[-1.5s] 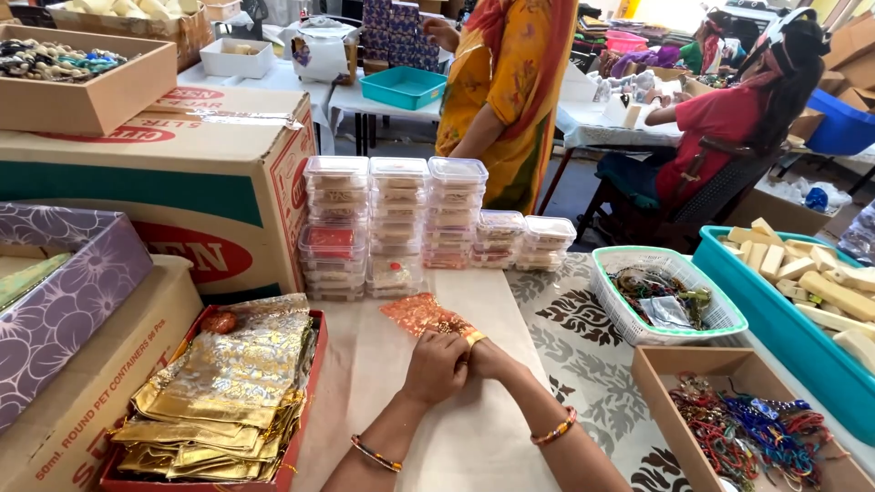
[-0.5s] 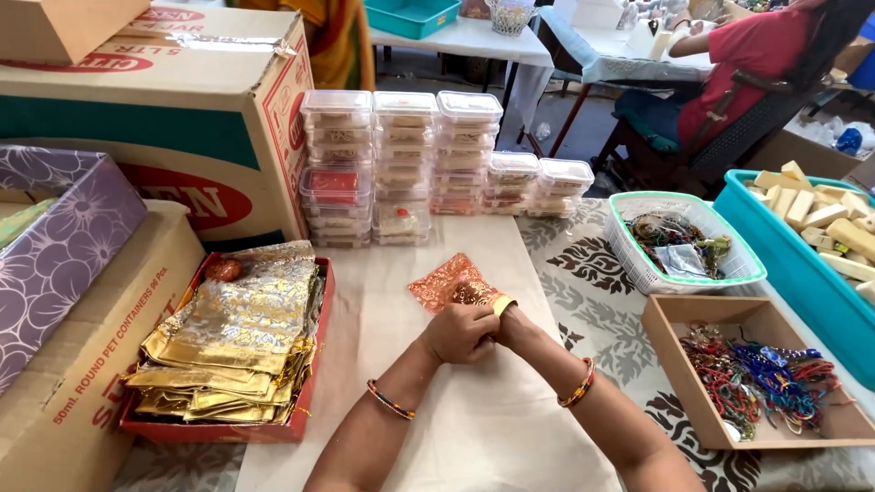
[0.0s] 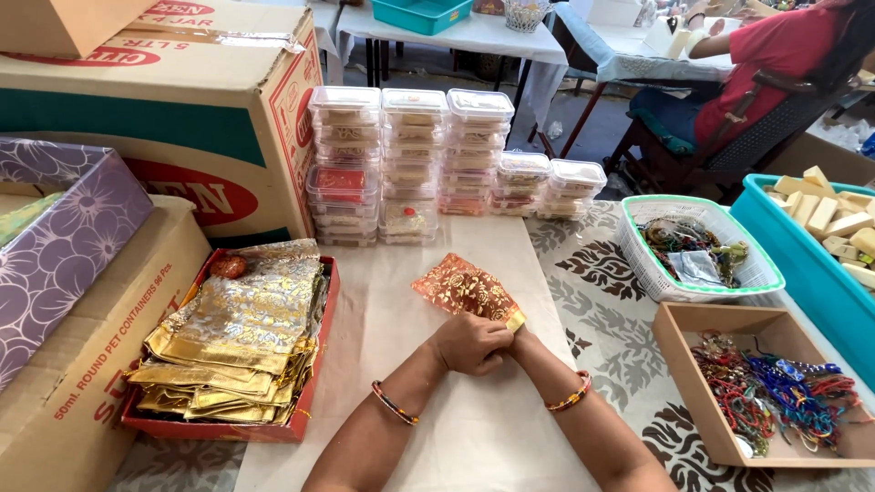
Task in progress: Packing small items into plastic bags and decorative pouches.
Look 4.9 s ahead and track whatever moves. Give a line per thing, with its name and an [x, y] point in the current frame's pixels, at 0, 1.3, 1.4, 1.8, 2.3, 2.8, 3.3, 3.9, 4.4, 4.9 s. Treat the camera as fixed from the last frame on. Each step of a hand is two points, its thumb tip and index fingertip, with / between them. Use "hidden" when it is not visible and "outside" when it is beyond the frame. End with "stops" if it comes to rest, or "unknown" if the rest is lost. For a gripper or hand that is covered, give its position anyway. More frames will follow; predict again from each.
orange and gold organza pouch: [466, 290] [479, 299] [479, 299] [479, 295] [458, 289] [487, 277] [460, 290] [453, 282] [451, 275] [478, 267]
left hand: [496, 355]/[499, 344] [437, 288]/[441, 266] [435, 287]/[441, 262] [436, 290]/[442, 282] [434, 296]/[448, 280] [458, 287]/[453, 266] [435, 272]/[436, 264] [436, 268]/[433, 260] [437, 272]/[435, 263] [446, 273]/[447, 264]
right hand: [478, 308]/[468, 292] [461, 306]/[456, 290] [465, 304]/[461, 288] [531, 269]/[529, 262] [475, 298]/[469, 288] [554, 250]/[517, 238] [533, 256]/[534, 255] [467, 315]/[472, 301] [493, 296]/[485, 288] [514, 274]/[508, 268]

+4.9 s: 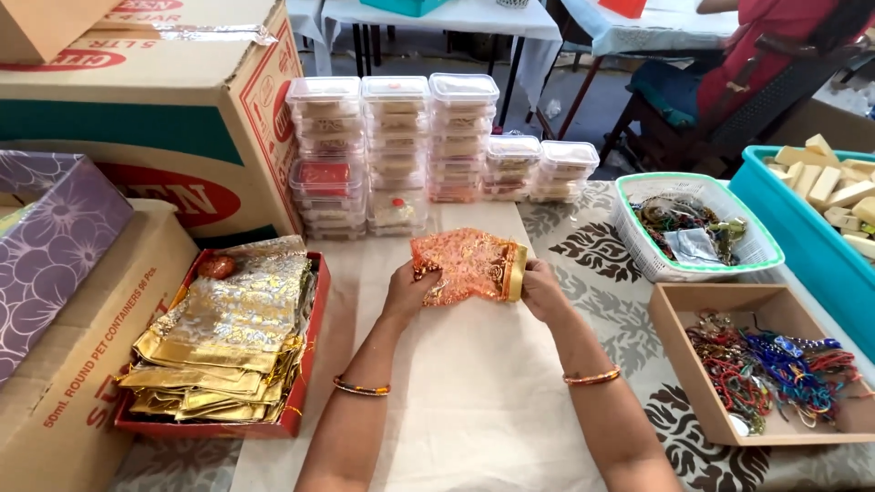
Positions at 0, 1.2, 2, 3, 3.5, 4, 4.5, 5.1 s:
orange and gold organza pouch: [470, 265] [459, 280] [458, 283] [464, 278] [465, 270] [460, 249] [465, 266] [451, 298]
left hand: [438, 274]/[438, 264] [439, 270]/[446, 268] [434, 265]/[437, 259] [436, 265]/[442, 267] [434, 268]/[428, 287] [422, 268]/[425, 264] [425, 276]/[425, 272] [411, 287]/[420, 289]
right hand: [508, 271]/[502, 264] [492, 274]/[471, 271] [469, 286]/[466, 277] [489, 267]/[474, 266] [478, 280]/[474, 266] [547, 241]/[535, 233] [494, 271]/[513, 223] [485, 297]/[478, 279]

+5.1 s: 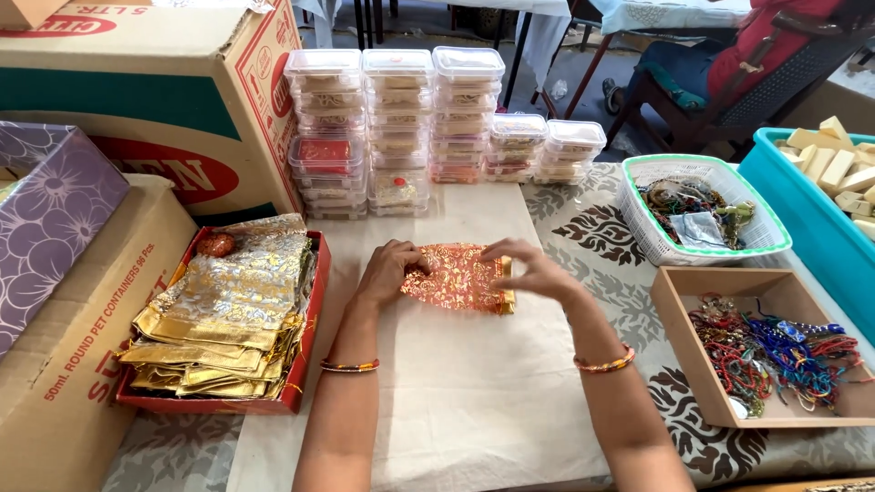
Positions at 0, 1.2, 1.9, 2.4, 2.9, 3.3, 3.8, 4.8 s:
orange and gold organza pouch: [458, 277] [462, 259] [468, 268] [469, 261] [462, 211] [483, 242] [482, 249] [476, 246]
left hand: [418, 265]/[427, 268] [433, 274]/[425, 252] [430, 275]/[431, 265] [426, 264]/[419, 240] [443, 247]/[432, 234] [460, 261]/[462, 254] [465, 262]/[467, 257] [453, 257]/[450, 256]
right hand: [494, 276]/[486, 258] [494, 283]/[491, 263] [504, 296]/[501, 289] [503, 261]/[510, 250] [507, 234]/[511, 230] [490, 249]/[485, 240] [487, 253]/[483, 242] [462, 287]/[461, 256]

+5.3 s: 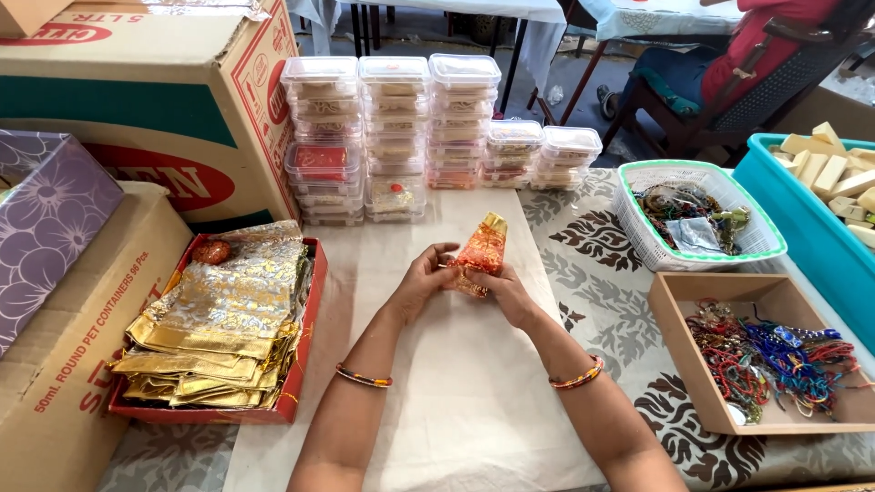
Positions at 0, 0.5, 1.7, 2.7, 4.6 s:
orange and gold organza pouch: [480, 254] [471, 270] [476, 283] [469, 282] [464, 282]
left hand: [453, 266]/[456, 256] [465, 292]/[472, 274] [465, 293]/[472, 270] [453, 269]/[459, 270] [456, 271]/[452, 263]
right hand: [471, 272]/[464, 266] [480, 271]/[474, 265] [480, 274]/[482, 261] [476, 279]/[473, 274] unknown

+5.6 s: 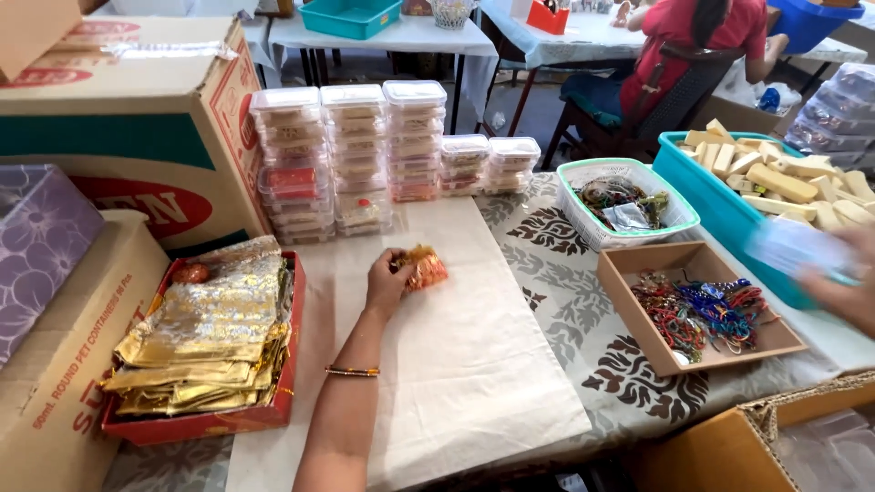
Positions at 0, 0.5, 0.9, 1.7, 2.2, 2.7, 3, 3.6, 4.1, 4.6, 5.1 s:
orange and gold organza pouch: [424, 268] [398, 239] [384, 232] [405, 242] [411, 240] [413, 244] [419, 245] [429, 256] [424, 256] [419, 254] [425, 260]
small clear plastic lidded box: hidden [419, 279] [417, 288] [425, 267] [418, 266] [419, 271] [420, 273] [433, 297] stops
left hand: [412, 264]/[409, 256] [388, 254]/[389, 245] [378, 247]/[376, 232] [423, 269]/[405, 242] [429, 284]/[412, 243] [427, 275]/[414, 239] [428, 278]/[418, 239] [416, 267]/[419, 264] [422, 264]/[396, 229] [404, 250]/[412, 241] [415, 254]/[421, 251]

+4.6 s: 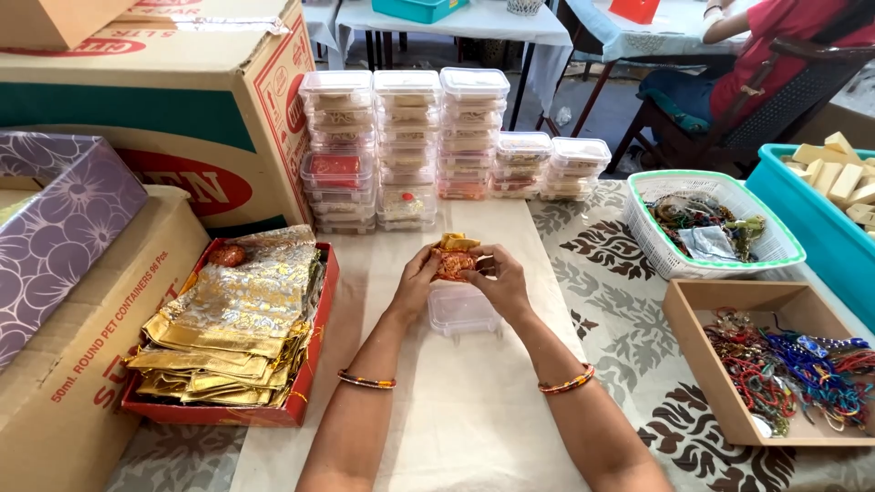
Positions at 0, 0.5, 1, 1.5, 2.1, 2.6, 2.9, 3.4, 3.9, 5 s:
orange and gold organza pouch: [455, 258] [460, 266] [497, 240] [471, 273] [464, 288] [447, 293] [445, 287] [456, 273] stops
small clear plastic lidded box: [463, 307] [463, 307] [468, 299] [446, 263] [463, 292] [456, 290] [454, 286] [461, 270] [448, 271] [452, 275]
left hand: [440, 253]/[449, 244] [450, 259]/[457, 256] [449, 336]/[456, 267] [442, 278]/[418, 257] [452, 320]/[443, 243] [450, 318]/[442, 267] [457, 311]/[443, 240] [444, 283]/[440, 267] [439, 271]/[433, 249] [448, 275]/[431, 240]
right hand: [462, 274]/[470, 254] [463, 272]/[466, 241] [499, 243]/[508, 235] [478, 273]/[474, 262] [468, 271]/[462, 260] [452, 298]/[455, 289] [447, 301]/[455, 288] [454, 287]/[463, 264] [471, 274]/[473, 255] [464, 286]/[473, 242]

